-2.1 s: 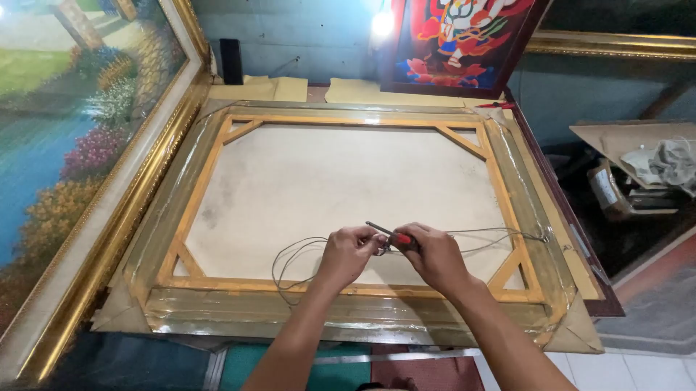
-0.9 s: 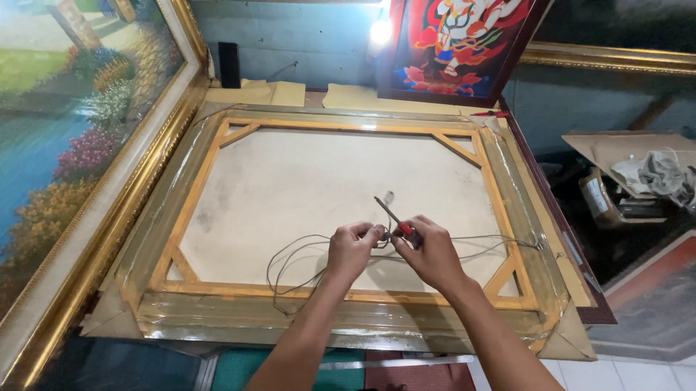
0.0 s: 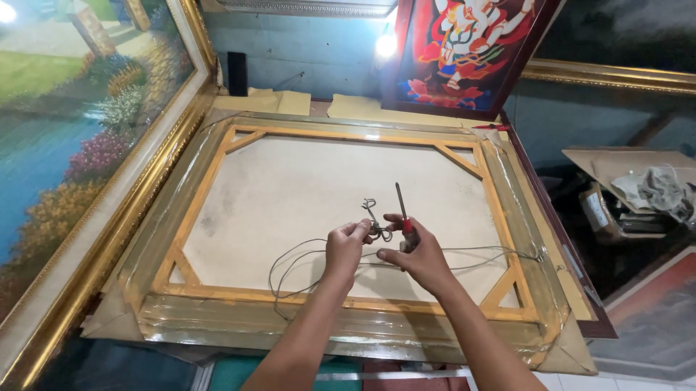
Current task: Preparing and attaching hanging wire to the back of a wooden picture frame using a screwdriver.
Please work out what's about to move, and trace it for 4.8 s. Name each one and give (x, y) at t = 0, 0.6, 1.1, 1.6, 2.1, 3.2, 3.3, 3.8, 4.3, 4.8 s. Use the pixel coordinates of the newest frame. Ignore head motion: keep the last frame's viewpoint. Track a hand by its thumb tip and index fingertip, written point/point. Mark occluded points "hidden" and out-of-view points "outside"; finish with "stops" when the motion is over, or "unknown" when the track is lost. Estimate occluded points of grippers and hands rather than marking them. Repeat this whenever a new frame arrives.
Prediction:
red-handled screwdriver: (407, 225) (428, 208) (412, 215) (432, 201) (418, 223) (396, 221) (400, 218) (416, 217) (413, 219) (475, 215)
thin dark hanging wire: (315, 266) (316, 263) (343, 258) (355, 255) (336, 259) (374, 260) (381, 262) (377, 260) (382, 261) (381, 250)
small metal ring hanger: (374, 229) (367, 216) (351, 210) (367, 230) (342, 215) (379, 227) (381, 227) (394, 222) (392, 231) (435, 221)
left hand: (368, 222)/(376, 233) (363, 208)/(371, 218) (346, 202)/(351, 209) (362, 223)/(367, 231) (340, 210)/(343, 208) (376, 223)/(380, 217) (386, 237)/(382, 218) (358, 229)/(361, 213) (386, 234)/(388, 228) (374, 220)/(367, 225)
right hand: (379, 255)/(388, 218) (405, 213)/(403, 212) (397, 226)/(396, 228) (412, 204)/(413, 195) (407, 234)/(410, 221) (376, 234)/(380, 230) (381, 233)/(385, 227) (397, 229)/(401, 224) (390, 232)/(393, 233) (440, 217)/(454, 217)

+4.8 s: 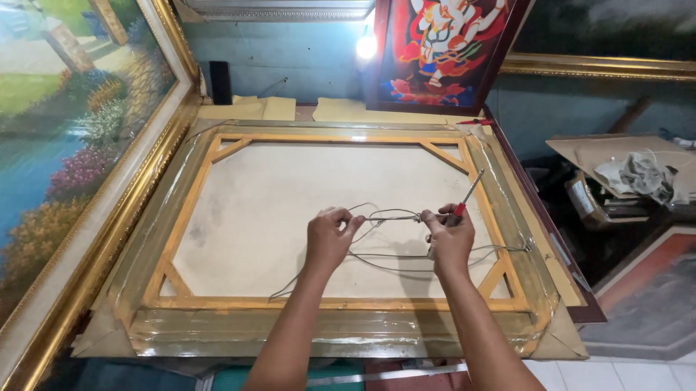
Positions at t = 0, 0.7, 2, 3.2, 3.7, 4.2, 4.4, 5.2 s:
red-handled screwdriver: (459, 210) (432, 202) (433, 197) (423, 196) (428, 199) (455, 201) (462, 204) (526, 230)
thin dark hanging wire: (370, 250) (348, 241) (364, 238) (365, 245) (378, 248) (380, 238) (380, 231) (339, 254)
small metal ring hanger: (421, 217) (399, 217) (393, 212) (389, 206) (392, 208) (420, 206) (429, 207) (483, 245)
left hand: (362, 220)/(355, 226) (317, 211)/(321, 196) (376, 193)/(382, 197) (385, 212)/(384, 203) (380, 213)/(376, 196) (289, 176)/(290, 169) (281, 174)/(264, 156) (251, 199)/(259, 202)
right hand: (425, 213)/(439, 212) (404, 207)/(412, 204) (398, 219)/(419, 210) (390, 211)/(409, 203) (395, 211)/(414, 208) (423, 207)/(441, 208) (429, 206)/(445, 208) (503, 223)/(516, 228)

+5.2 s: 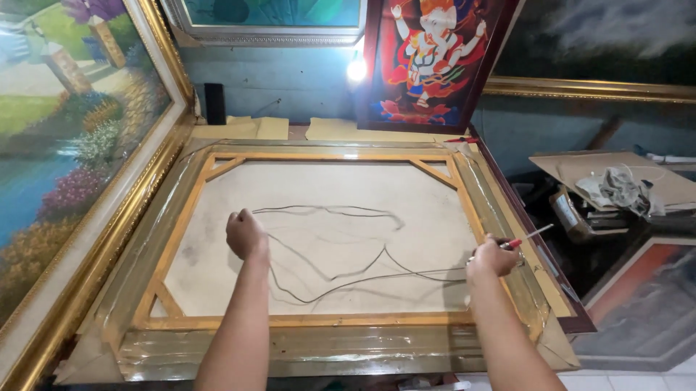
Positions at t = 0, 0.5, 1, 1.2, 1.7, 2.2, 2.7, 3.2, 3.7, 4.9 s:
red-handled screwdriver: (513, 243) (588, 267) (624, 281) (608, 263) (555, 217) (576, 212) (507, 256) (428, 231) (406, 236) (428, 218)
thin dark hanging wire: (332, 272) (292, 247) (308, 219) (308, 219) (308, 219) (308, 219) (295, 260) (258, 251) (254, 253) (269, 252)
small metal ring hanger: (473, 258) (551, 264) (593, 287) (579, 274) (539, 233) (532, 232) (532, 232) hidden hidden hidden
small metal ring hanger: (521, 262) (521, 262) (521, 262) (521, 262) (521, 262) (521, 262) (497, 266) (403, 246) (386, 239) (402, 213)
left hand: (245, 216)/(252, 220) (369, 225)/(339, 209) (509, 282)/(500, 264) (517, 289)/(511, 269) (512, 275)/(507, 260) (490, 267)/(485, 252) (423, 281)/(421, 276) (408, 253)/(406, 230) (365, 227)/(365, 227) (400, 218)/(399, 207)
right hand: (491, 237)/(504, 241) (551, 260)/(566, 261) (599, 284)/(603, 280) (588, 270)/(593, 262) (550, 226)/(549, 222) (563, 218)/(562, 214) (515, 274)/(503, 256) (406, 246)/(412, 240) (385, 242)/(381, 234) (408, 216)/(406, 212)

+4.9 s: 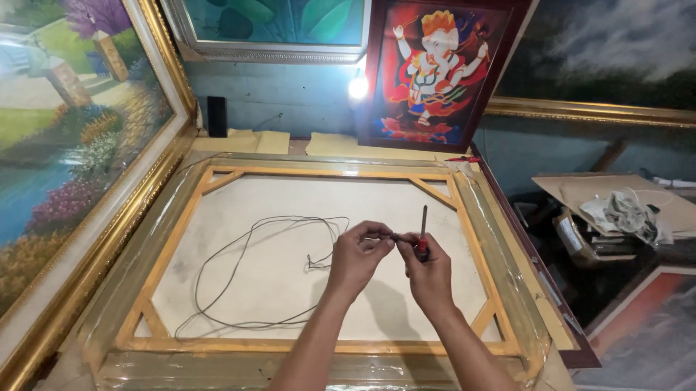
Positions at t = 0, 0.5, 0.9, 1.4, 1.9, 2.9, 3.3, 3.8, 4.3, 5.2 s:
red-handled screwdriver: (421, 244) (427, 248) (430, 250) (436, 245) (430, 246) (416, 243) (418, 249) (419, 253) (427, 251) (424, 245)
thin dark hanging wire: (261, 269) (260, 274) (269, 276) (268, 278) (271, 277) (264, 277) (261, 280) (272, 284) (273, 279) (273, 277)
left hand: (391, 244)/(391, 232) (394, 251)/(397, 245) (396, 252)/(396, 244) (398, 253)/(393, 249) (396, 248)/(396, 229) (379, 242)/(363, 223) (385, 237)/(362, 222) (379, 244)/(373, 229) (394, 250)/(391, 222) (386, 244)/(384, 224)

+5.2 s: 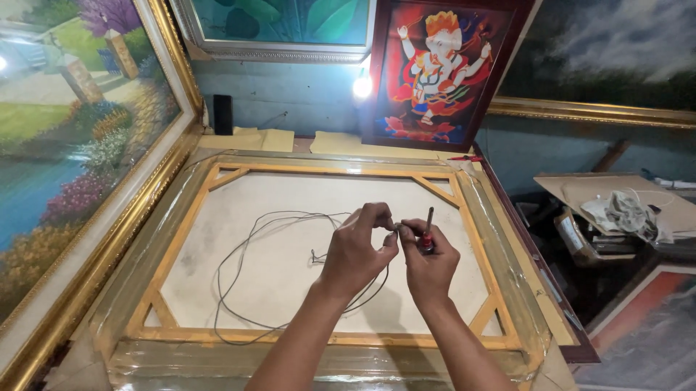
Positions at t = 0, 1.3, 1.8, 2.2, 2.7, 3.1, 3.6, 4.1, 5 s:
red-handled screwdriver: (426, 239) (450, 254) (439, 260) (433, 252) (418, 247) (416, 249) (420, 250) (421, 256) (406, 258)
thin dark hanging wire: (277, 272) (281, 269) (278, 267) (269, 266) (263, 267) stops
small metal ring hanger: (397, 227) (432, 294) (415, 254) (408, 256) (395, 254) (391, 256) (393, 255) (393, 263) (394, 264)
left hand: (390, 237)/(388, 217) (425, 326)/(422, 282) (415, 263)/(411, 263) (399, 255)/(401, 258) (388, 253)/(390, 250) (387, 257)/(390, 255) (386, 262)/(383, 257) (394, 265)/(387, 260) (390, 268)/(381, 239)
right hand: (404, 228)/(406, 224) (430, 256)/(432, 255) (424, 259)/(420, 258) (416, 251)/(411, 251) (397, 258)/(399, 250) (393, 263)/(396, 255) (396, 258)/(397, 251) (397, 268)/(398, 260) (399, 266)/(404, 260)

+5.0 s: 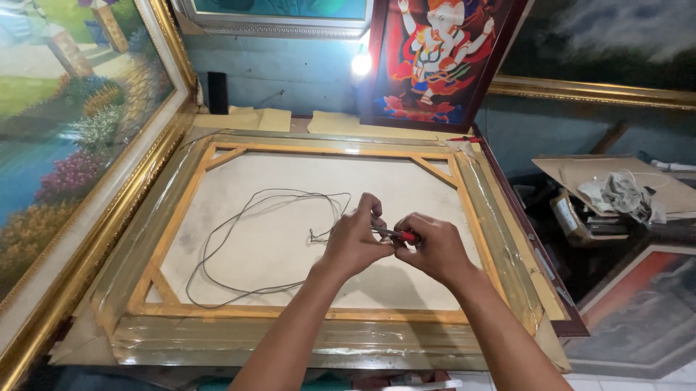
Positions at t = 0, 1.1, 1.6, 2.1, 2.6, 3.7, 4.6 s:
red-handled screwdriver: (405, 236) (414, 238) (426, 227) (421, 235) (429, 224) (444, 222) (423, 218)
left hand: (389, 245)/(380, 217) (397, 248)/(380, 223) (388, 244)/(392, 235) (385, 240)/(390, 237) (386, 238)/(394, 223) (397, 238)/(408, 221) (385, 243)/(396, 219)
right hand: (398, 244)/(403, 238) (395, 247)/(408, 245) (395, 242)/(415, 238) (395, 242)/(415, 241) (401, 237)/(420, 235) (410, 230)/(433, 229) (400, 240)/(415, 228)

